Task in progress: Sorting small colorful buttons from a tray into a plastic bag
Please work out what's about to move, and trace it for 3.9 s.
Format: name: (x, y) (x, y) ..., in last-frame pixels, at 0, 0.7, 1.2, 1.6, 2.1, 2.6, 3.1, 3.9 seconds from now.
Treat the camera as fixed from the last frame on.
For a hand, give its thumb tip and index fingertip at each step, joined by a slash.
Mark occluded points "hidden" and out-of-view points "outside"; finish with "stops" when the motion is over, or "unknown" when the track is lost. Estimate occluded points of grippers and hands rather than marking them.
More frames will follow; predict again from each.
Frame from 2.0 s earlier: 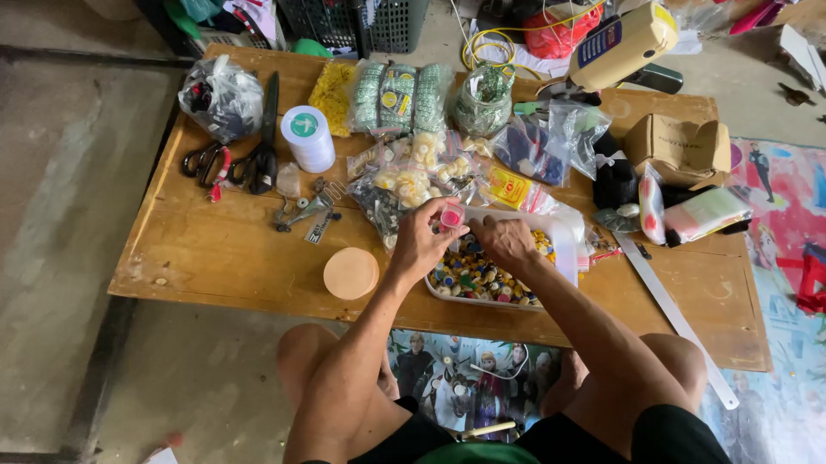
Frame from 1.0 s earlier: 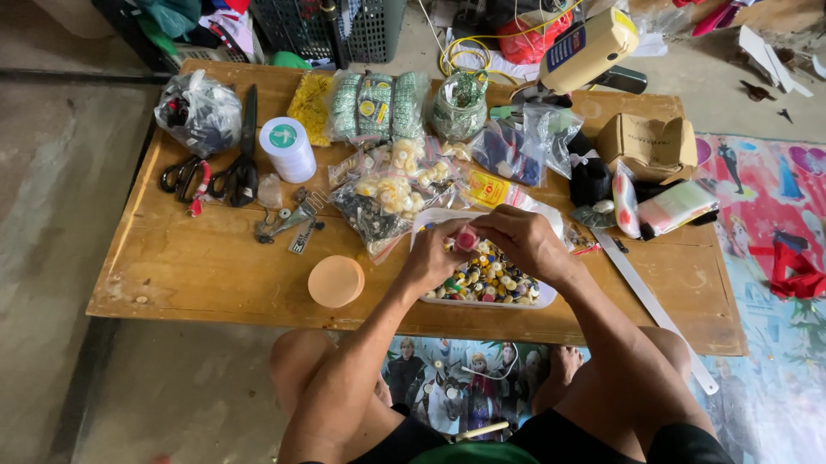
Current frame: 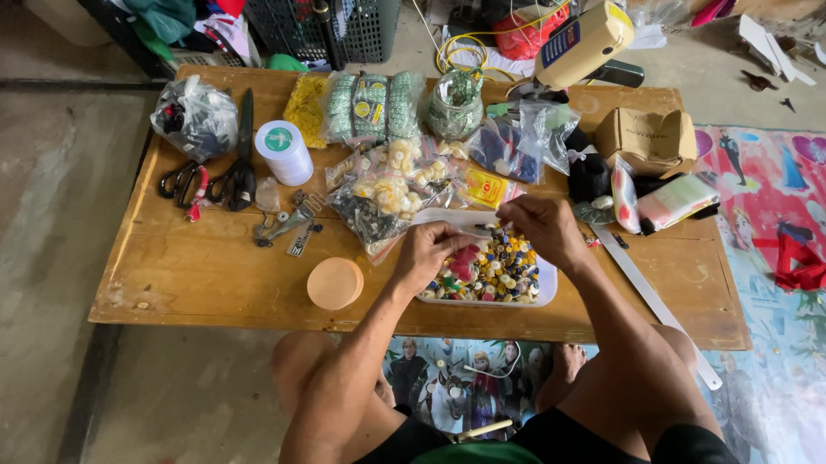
small zip bag of pink buttons: (463, 254) (469, 249) (468, 247) (466, 249) (463, 254) (455, 245) (442, 229) (431, 167)
left hand: (481, 243)/(477, 247) (471, 233)/(474, 232) (473, 233)/(474, 234) (472, 235)/(472, 236) (472, 237)/(474, 240) (457, 228)/(460, 235) (443, 215)/(447, 219) (414, 202)/(416, 193)
right hand: (500, 208)/(495, 220) (484, 238)/(483, 232) (480, 243)/(480, 240) (475, 240)/(475, 236) (465, 247)/(464, 240) (461, 236)/(459, 230) (462, 214)/(455, 219) (523, 180)/(521, 180)

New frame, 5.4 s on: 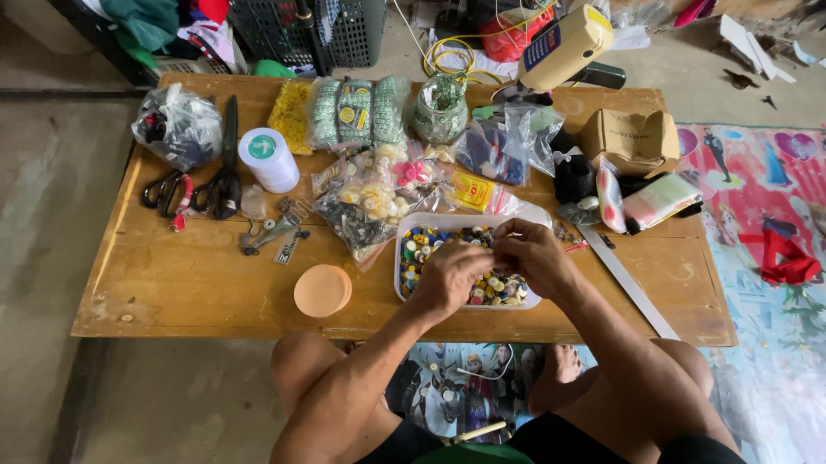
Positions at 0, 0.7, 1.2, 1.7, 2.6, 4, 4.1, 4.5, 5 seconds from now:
small clear zip bag: (492, 254) (477, 260) (477, 265) (476, 260) (467, 253) (460, 263) (457, 261) (435, 237) (423, 238)
left hand: (483, 267)/(495, 263) (486, 264)/(467, 263) (482, 271)/(478, 274) (479, 272)/(465, 272) (480, 293)/(468, 235) (481, 274)/(483, 257) (483, 270)/(485, 256) (456, 245)/(450, 225) (445, 247)/(435, 229)
right hand: (493, 241)/(496, 236) (478, 266)/(481, 255) (481, 264)/(484, 263) (486, 253)/(484, 251) (482, 259)/(474, 252) (474, 265)/(465, 256) (477, 264)/(466, 254) (500, 279)/(487, 279) (480, 258)/(460, 253)

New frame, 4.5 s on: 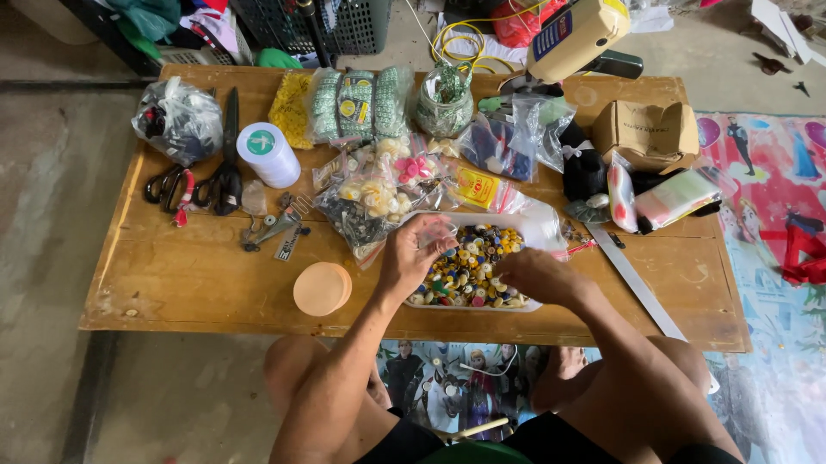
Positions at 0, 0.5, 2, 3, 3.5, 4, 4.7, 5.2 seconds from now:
small clear zip bag: (435, 236) (422, 237) (412, 250) (440, 255) (450, 260) (423, 238) stops
small pink button: (478, 302) hidden hidden (465, 243) hidden hidden hidden hidden
left hand: (456, 245)/(450, 224) (445, 247)/(435, 228) (437, 259)/(429, 239) (466, 271)/(456, 251) (478, 279)/(471, 251) (446, 255)/(434, 226) stops
right hand: (502, 279)/(490, 278) (482, 257)/(462, 251) (432, 284)/(424, 282) (481, 247)/(472, 239) (463, 261)/(455, 251) (447, 306)/(433, 310) (448, 287)/(444, 282) (460, 276)/(465, 280)

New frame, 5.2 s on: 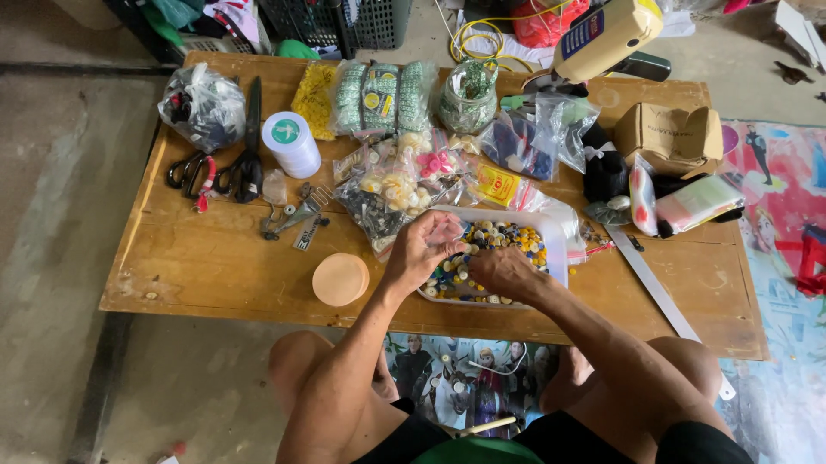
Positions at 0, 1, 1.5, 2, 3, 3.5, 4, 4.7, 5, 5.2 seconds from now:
left hand: (468, 247)/(459, 222) (474, 251)/(463, 222) (461, 242)/(452, 216) (457, 234)/(450, 211) (456, 236)/(449, 211) (462, 239)/(456, 215) stops
right hand: (477, 272)/(481, 276) (492, 260)/(482, 246) (503, 243)/(494, 232) (498, 280)/(488, 277) (490, 257)/(477, 258) (494, 248)/(482, 241) (494, 251)/(471, 233) (501, 252)/(492, 252) (520, 271)/(516, 277) (499, 269)/(491, 273)

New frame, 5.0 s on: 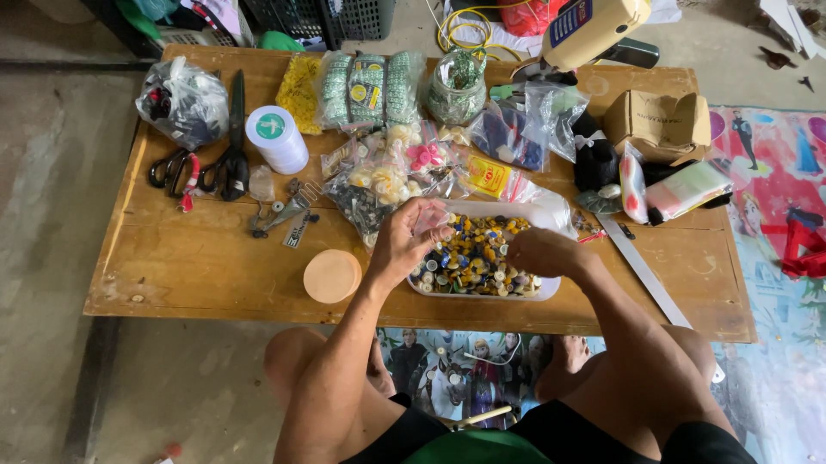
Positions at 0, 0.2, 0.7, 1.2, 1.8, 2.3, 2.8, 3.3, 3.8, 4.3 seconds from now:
small zip bag of pink buttons: (425, 156) (425, 156) (425, 156) (425, 156) (425, 156) (425, 156) (425, 156) (424, 159) (478, 244) (472, 253)
small clear zip bag: (431, 219) (433, 219) (437, 219) (471, 253) (471, 247) (461, 237) (460, 261) (460, 261) hidden hidden
left hand: (452, 232)/(444, 208) (455, 232)/(447, 208) (456, 234)/(448, 209) (458, 263)/(462, 245) (454, 253)/(471, 229) (453, 245)/(460, 224) (428, 183)/(419, 185) (403, 167)/(400, 169) (464, 223)/(467, 224) (471, 241)/(462, 246)
right hand: (512, 263)/(508, 268) (491, 261)/(483, 266) (473, 250)/(457, 242) (473, 231)/(464, 242) (476, 222)/(466, 235) (490, 218)/(479, 236) (502, 213)/(500, 235) (499, 223)/(497, 245) (489, 229)/(486, 214) (482, 238)/(478, 244)

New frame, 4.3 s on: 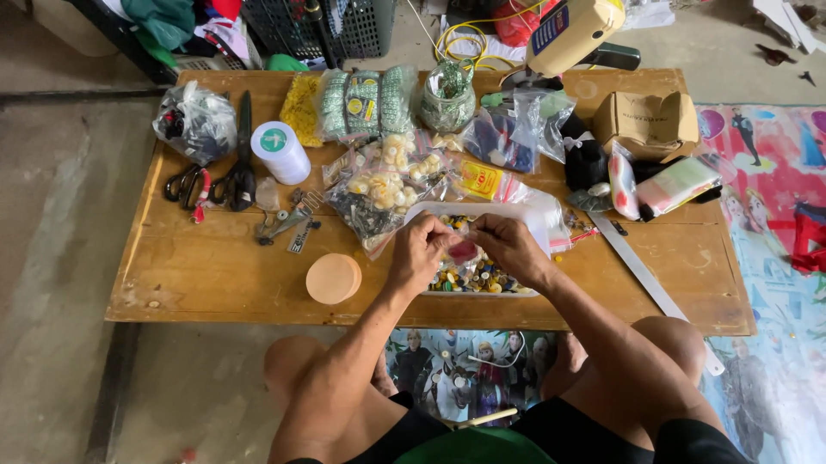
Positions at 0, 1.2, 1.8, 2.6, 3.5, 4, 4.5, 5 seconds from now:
left hand: (460, 235)/(453, 241) (489, 268)/(477, 233) (479, 251)/(465, 241) (479, 254)/(467, 251) (493, 243)/(479, 242) (484, 239)/(482, 222) (472, 234)/(477, 241) (461, 234)/(463, 237)
right hand: (472, 233)/(469, 239) (482, 236)/(482, 245) (478, 243)/(477, 235) (504, 235)/(489, 200) (476, 225)/(472, 223) (492, 228)/(489, 217) (479, 238)/(478, 224) (469, 237)/(469, 232)

